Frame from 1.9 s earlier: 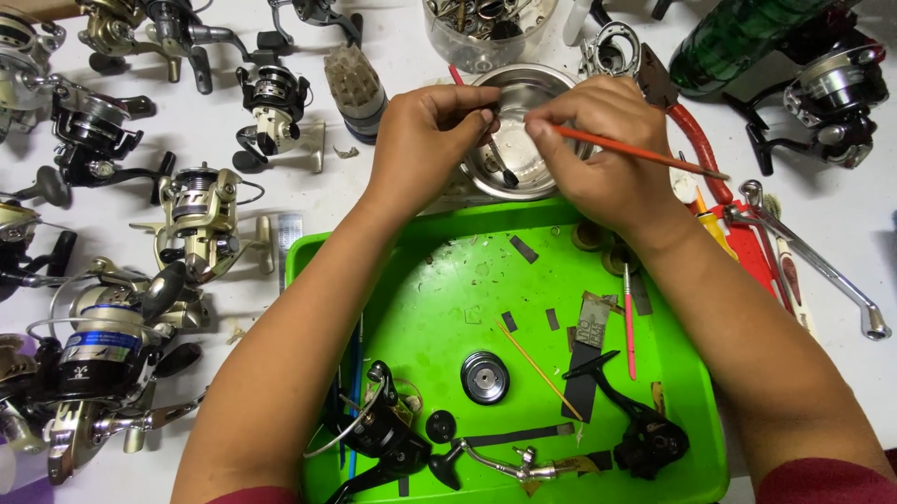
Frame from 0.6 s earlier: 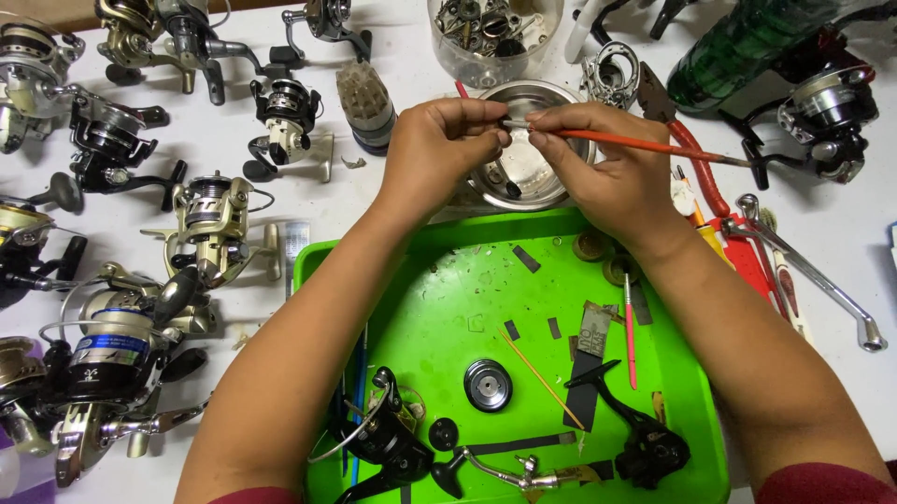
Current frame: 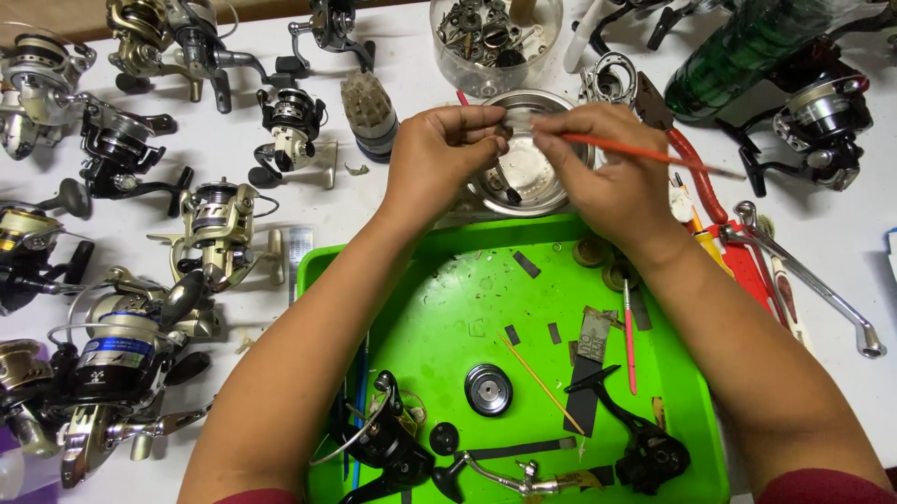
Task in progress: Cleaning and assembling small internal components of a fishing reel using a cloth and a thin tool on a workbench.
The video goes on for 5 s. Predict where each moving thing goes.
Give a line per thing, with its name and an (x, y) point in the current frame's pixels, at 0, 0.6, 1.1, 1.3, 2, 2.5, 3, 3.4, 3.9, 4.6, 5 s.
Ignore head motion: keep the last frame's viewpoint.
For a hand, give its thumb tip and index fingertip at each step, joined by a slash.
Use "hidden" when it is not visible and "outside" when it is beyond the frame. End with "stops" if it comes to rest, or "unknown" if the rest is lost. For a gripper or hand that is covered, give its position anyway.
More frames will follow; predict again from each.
long orange-handled paintbrush: (625, 148) (630, 140) (627, 148) (623, 152) (623, 151) (621, 159) (605, 138) (557, 178) (550, 175) (557, 166) (626, 141)
tiny metal reel part: (502, 130) (504, 128) (503, 129) (505, 127) (504, 126) (501, 127) (490, 117) (483, 109) stops
left hand: (500, 143)/(503, 113) (499, 139)/(502, 111) (500, 139)/(504, 112) (505, 140)/(507, 115) (506, 139)/(507, 110) (504, 138)/(506, 114) (491, 127)/(495, 105) (484, 120)/(486, 101) (485, 116)/(487, 98) (485, 116)/(487, 104) (487, 125)/(487, 97)
right hand: (534, 132)/(536, 127) (541, 124)/(546, 117) (534, 134)/(540, 130) (528, 144)/(535, 134) (537, 133)/(542, 124) (533, 147)/(535, 138) (538, 138)/(536, 137) (508, 193)/(505, 187) (504, 181)/(500, 168) (516, 186)/(510, 183) (550, 128)/(550, 130)

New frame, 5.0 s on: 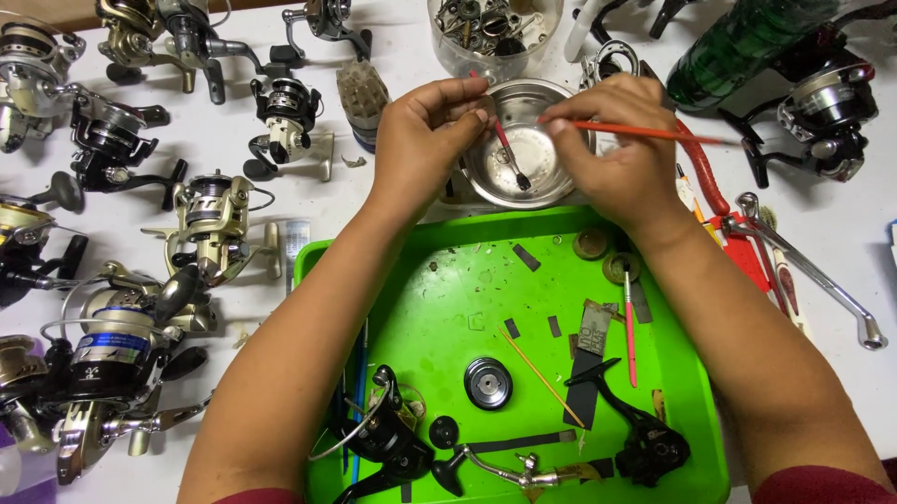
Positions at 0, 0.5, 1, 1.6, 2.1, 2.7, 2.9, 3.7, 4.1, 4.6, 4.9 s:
long orange-handled paintbrush: (628, 130) (619, 144) (623, 139) (621, 138) (626, 143) (631, 139) (629, 140) (624, 142) (626, 137) (616, 149) (631, 138)
tiny metal reel part: (482, 102) (493, 113) (498, 115) (498, 119) (502, 117) (502, 118) (503, 119) (501, 117) stops
left hand: (486, 115)/(486, 86) (493, 123)/(500, 94) (497, 124)/(504, 101) (494, 124)/(506, 105) (504, 129)/(507, 100) (502, 128)/(507, 101) (500, 127)/(507, 102) (493, 121)/(504, 99) stops
right hand: (550, 118)/(551, 120) (537, 127)/(533, 126) (543, 121)/(540, 118) (538, 128)/(538, 131) (546, 121)/(544, 122) (547, 123)/(546, 125) (547, 124)/(545, 129) (540, 130)/(540, 133) (547, 123)/(547, 125) (534, 135)/(538, 134) (549, 119)/(547, 118)

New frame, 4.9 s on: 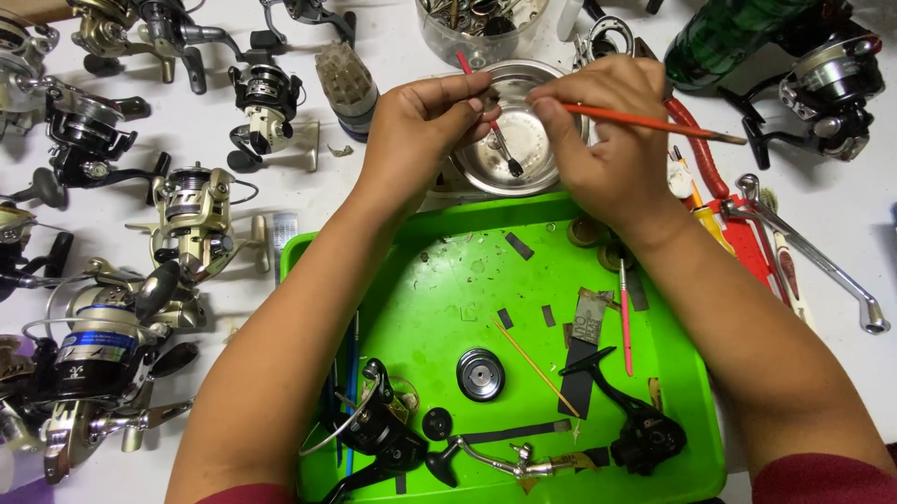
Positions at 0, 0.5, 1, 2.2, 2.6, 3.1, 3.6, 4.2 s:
long orange-handled paintbrush: (622, 119) (620, 124) (619, 124) (618, 126) (615, 128) (613, 127) (549, 133) (557, 139)
tiny metal reel part: (486, 97) (488, 101) (492, 104) (497, 109) (489, 103) (487, 101) (467, 86) (465, 82)
left hand: (480, 101)/(490, 78) (481, 104)/(491, 83) (483, 105)/(493, 86) (491, 114)/(501, 92) (488, 106)/(493, 77) (488, 107)/(492, 77) (461, 90)/(472, 74) (467, 90)/(470, 66)
right hand: (536, 101)/(535, 100) (533, 106)/(534, 111) (532, 107)/(534, 116) (532, 107)/(532, 112) (532, 107)/(531, 110) (529, 108)/(528, 108) (500, 151)/(503, 142) (511, 168)/(504, 163)

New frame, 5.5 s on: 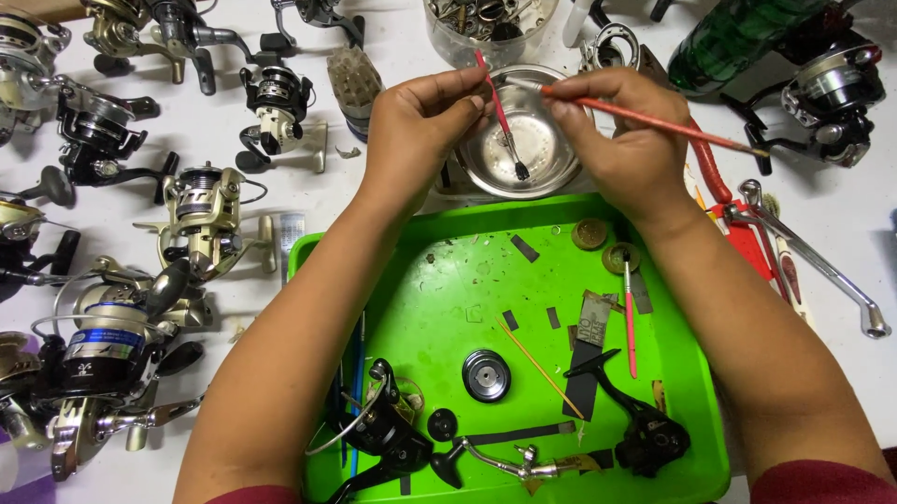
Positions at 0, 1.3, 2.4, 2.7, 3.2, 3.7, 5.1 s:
long orange-handled paintbrush: (636, 116) (613, 148) (605, 153) (602, 155) (620, 144) (618, 152) (609, 154)
left hand: (482, 100)/(485, 74) (500, 112)/(499, 81) (502, 110)/(499, 81) (501, 110)/(500, 83) (496, 107)/(498, 87) (489, 103)/(497, 88) (490, 103)/(496, 87)
right hand: (551, 103)/(554, 92) (538, 111)/(548, 120) (537, 116)/(539, 117) (535, 124)/(537, 126) (556, 105)/(558, 111) (538, 129)/(539, 133) (535, 134)/(539, 139)

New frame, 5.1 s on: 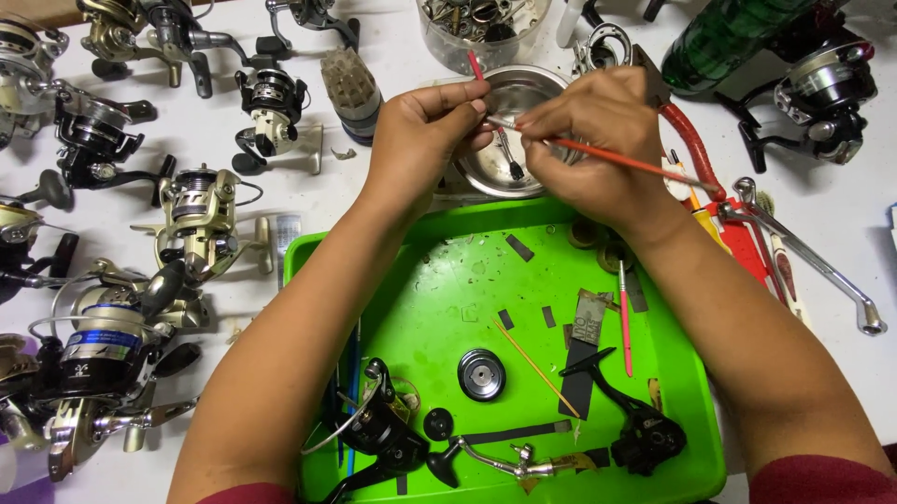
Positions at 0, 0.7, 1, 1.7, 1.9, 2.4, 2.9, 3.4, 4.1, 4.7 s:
long orange-handled paintbrush: (600, 153) (608, 156) (605, 151) (609, 157) (612, 156) (603, 156) (608, 149) (619, 153) stops
right hand: (527, 134)/(531, 139) (532, 127)/(530, 129) (537, 123)/(539, 130) (543, 129)/(541, 131) (543, 125)/(540, 130) (537, 128)/(534, 131) (538, 119)/(539, 129) (547, 115)/(547, 124) (539, 132)/(541, 131) (542, 121)/(545, 128)

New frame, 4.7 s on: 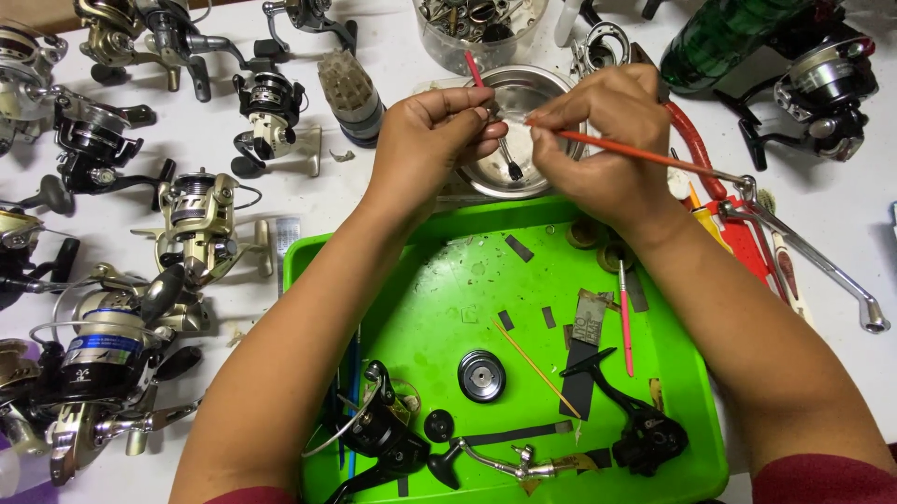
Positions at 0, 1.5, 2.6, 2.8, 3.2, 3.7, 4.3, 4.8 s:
long orange-handled paintbrush: (618, 148) (616, 154) (650, 136) (641, 139) (622, 150) (629, 136) (555, 132) (561, 151)
tiny metal reel part: (491, 108) (499, 113) (497, 109) (497, 111) (496, 115) (497, 116) (456, 75) (432, 58)
left hand: (485, 110)/(494, 95) (492, 118)/(501, 97) (484, 109)/(499, 100) (495, 119)/(500, 98) (497, 129)/(498, 95) (500, 132)/(500, 97) (459, 84)/(461, 63) (425, 63)/(429, 46)
right hand: (539, 121)/(542, 129) (538, 132)/(543, 137) (566, 110)/(571, 115) (560, 115)/(566, 117) (543, 126)/(548, 132) (537, 114)/(541, 120) (511, 126)/(520, 99) (592, 78)/(605, 65)

